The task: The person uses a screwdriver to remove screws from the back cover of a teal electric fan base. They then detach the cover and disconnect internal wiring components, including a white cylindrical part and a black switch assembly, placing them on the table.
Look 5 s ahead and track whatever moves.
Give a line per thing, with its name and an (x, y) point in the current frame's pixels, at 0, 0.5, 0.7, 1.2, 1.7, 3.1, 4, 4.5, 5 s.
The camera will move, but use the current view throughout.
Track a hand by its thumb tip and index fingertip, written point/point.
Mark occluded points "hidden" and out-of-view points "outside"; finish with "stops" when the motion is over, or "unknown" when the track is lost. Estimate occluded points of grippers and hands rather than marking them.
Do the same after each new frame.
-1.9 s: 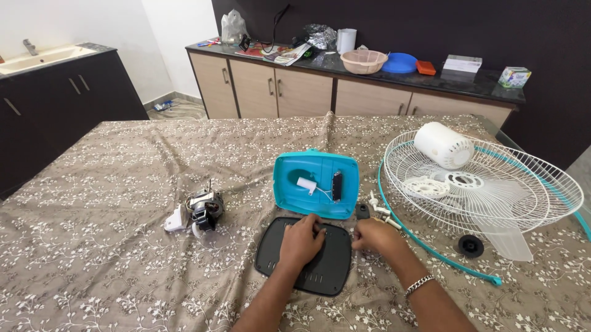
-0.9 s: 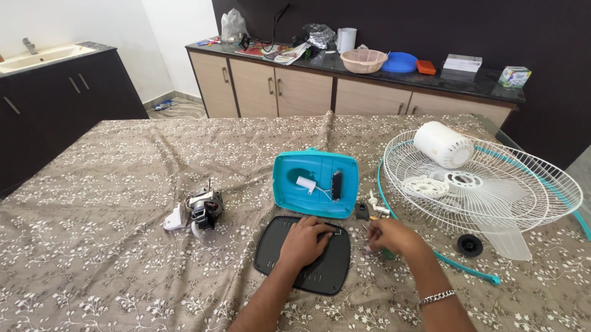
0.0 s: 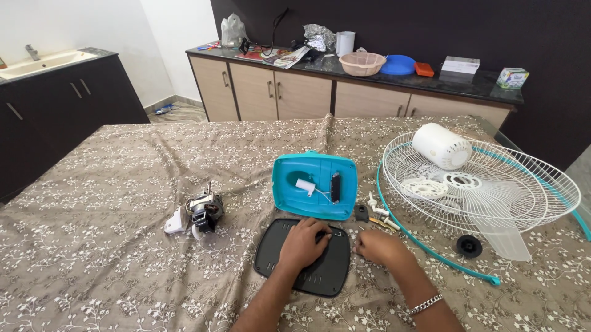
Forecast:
black plastic base cover: (302, 257) (302, 257) (302, 257) (302, 257) (304, 259) (240, 263) (236, 264) (234, 263) (228, 260)
green-handled screwdriver: hidden hidden hidden hidden hidden hidden (375, 236) (359, 225) (350, 227)
left hand: (328, 237)/(327, 232) (329, 237)/(327, 232) (328, 237)/(326, 231) (322, 230)/(321, 224) (298, 225)/(296, 217) (210, 250)/(202, 250) (278, 266)/(276, 237) (278, 254)/(279, 241) (277, 240)/(270, 216)
right hand: (356, 251)/(362, 248) (356, 254)/(369, 252) (353, 253)/(364, 251) (337, 232)/(344, 228) (346, 279)/(352, 253) (340, 241)/(347, 234) (373, 250)/(376, 239) (357, 235)/(361, 230) (343, 237)/(347, 230)

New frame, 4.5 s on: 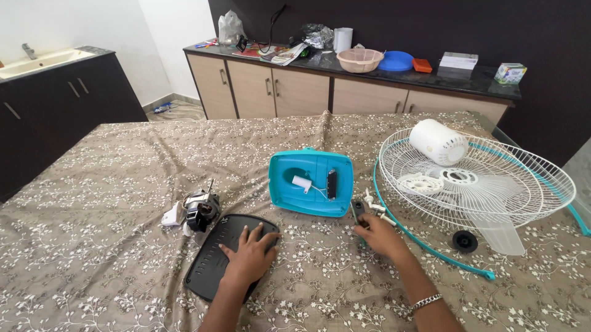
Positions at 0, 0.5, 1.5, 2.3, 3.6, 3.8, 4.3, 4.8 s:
teal fan base: (311, 183) (311, 183) (316, 187) (320, 197) stops
green-handled screwdriver: (357, 219) (348, 222) (345, 225) (338, 221) (322, 240) stops
white cylindrical capacitor with wires: (301, 182) (301, 182) (308, 188) (311, 201) stops
left hand: (276, 249)/(277, 236) (275, 236)/(268, 212) (283, 201)/(281, 198) (308, 215)/(300, 197) (316, 218)/(305, 200) (315, 217)/(305, 200) (315, 218)/(304, 201) (309, 215)/(307, 200)
right hand: (355, 229)/(359, 224) (341, 232)/(345, 225) (342, 229)/(346, 219) (329, 219)/(333, 218) (322, 232)/(313, 233) (321, 233)/(315, 234) (320, 234)/(312, 232) (324, 227)/(325, 226)

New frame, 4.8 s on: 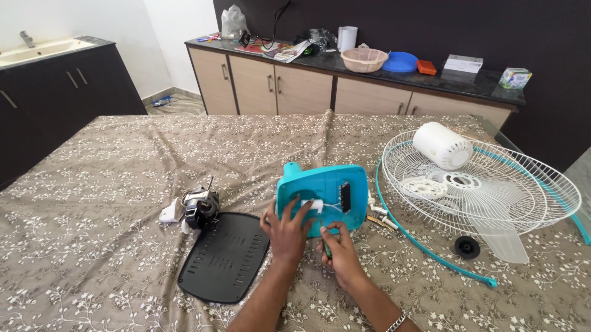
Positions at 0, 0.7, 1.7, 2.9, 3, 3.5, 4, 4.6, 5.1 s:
green-handled screwdriver: (326, 244) (337, 234) (331, 232) (324, 231) (324, 230) (323, 229) (323, 227) (324, 230) (324, 232)
left hand: (310, 219)/(309, 204) (293, 215)/(289, 209) (282, 207)/(277, 194) (284, 208)/(275, 195) (300, 211)/(281, 195) (311, 217)/(303, 205) (308, 216)/(302, 205) stops
right hand: (325, 231)/(325, 230) (330, 228)/(329, 220) (323, 235)/(334, 228) (323, 247)/(310, 238) (321, 245)/(313, 234) (326, 248)/(317, 238) stops

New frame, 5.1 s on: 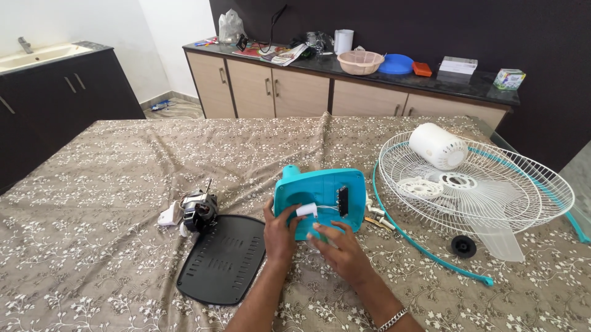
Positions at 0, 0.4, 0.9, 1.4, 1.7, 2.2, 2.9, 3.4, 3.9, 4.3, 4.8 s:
green-handled screwdriver: (320, 232) (319, 229) (319, 229) (320, 231) (319, 230) (336, 232) stops
white cylindrical capacitor with wires: (307, 209) (307, 210) (307, 210) (308, 210) (308, 210) (312, 214) (313, 215) (313, 214) (316, 217) (323, 221) (336, 223)
left hand: (301, 217)/(298, 206) (302, 218)/(299, 206) (303, 218)/(299, 206) (305, 217)/(299, 206) (304, 217)/(299, 206) (308, 221)/(303, 208) (310, 222)/(304, 209) (309, 221)/(303, 209) (313, 224)/(308, 211) (321, 230)/(318, 213) (319, 230)/(320, 214)
right hand: (320, 250)/(311, 238) (314, 253)/(307, 245) (316, 252)/(311, 245) (318, 251)/(311, 242) (321, 246)/(313, 235) (323, 230)/(335, 233) (320, 227)/(328, 224) (324, 230)/(331, 222) (326, 232)/(331, 223) (325, 234)/(323, 229) (336, 221)/(328, 217)

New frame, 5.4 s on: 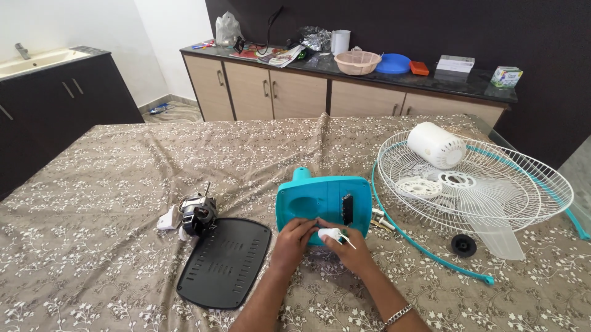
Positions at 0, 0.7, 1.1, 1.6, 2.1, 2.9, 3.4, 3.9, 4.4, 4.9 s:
teal fan base: (324, 210) (324, 210) (324, 210) (324, 210) (324, 210) (303, 203) (301, 208) stops
green-handled screwdriver: (341, 240) (338, 242) (333, 239) (329, 242) (348, 223) (360, 228) (370, 222) (355, 226) (346, 220) (341, 217)
white cylindrical capacitor with wires: (330, 234) (327, 239) (329, 237) (323, 244) (344, 223) (360, 232) hidden hidden hidden hidden
left hand: (315, 230)/(315, 219) (314, 234)/(312, 225) (299, 228)/(296, 224) (256, 238)/(251, 238) (271, 216)/(257, 206) (276, 211)/(259, 204) (277, 215)/(248, 198) (318, 209)/(312, 195) (325, 203)/(322, 192) (325, 201)/(323, 192)
right hand: (324, 238)/(321, 224) (320, 243)/(316, 227) (321, 243)/(325, 241) (327, 250)/(323, 234) (335, 225)/(342, 220) (354, 234)/(363, 225) (363, 217)/(368, 208) (344, 223)/(347, 224) (341, 223)/(346, 212) (335, 218)/(341, 209)

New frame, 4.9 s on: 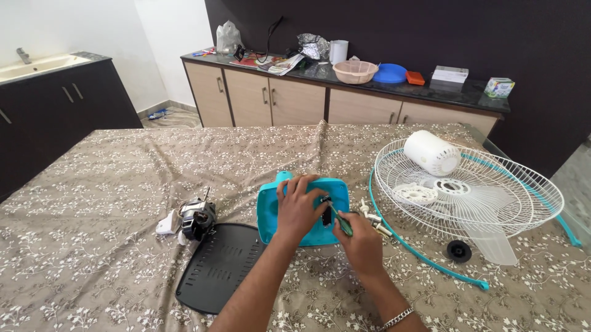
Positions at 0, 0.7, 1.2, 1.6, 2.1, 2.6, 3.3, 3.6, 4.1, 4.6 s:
green-handled screwdriver: (341, 220) (336, 212) (336, 211) (333, 209) (329, 206) (329, 205) (332, 215) (326, 206) (332, 210) (325, 207)
right hand: (335, 222)/(341, 213) (330, 213)/(336, 204) (329, 211)/(334, 203) (330, 217)/(333, 207) (331, 224)/(322, 213) (333, 219)/(326, 208) (320, 215)/(334, 207) (329, 217)/(326, 208) (329, 219)/(322, 212) (326, 223)/(316, 214)

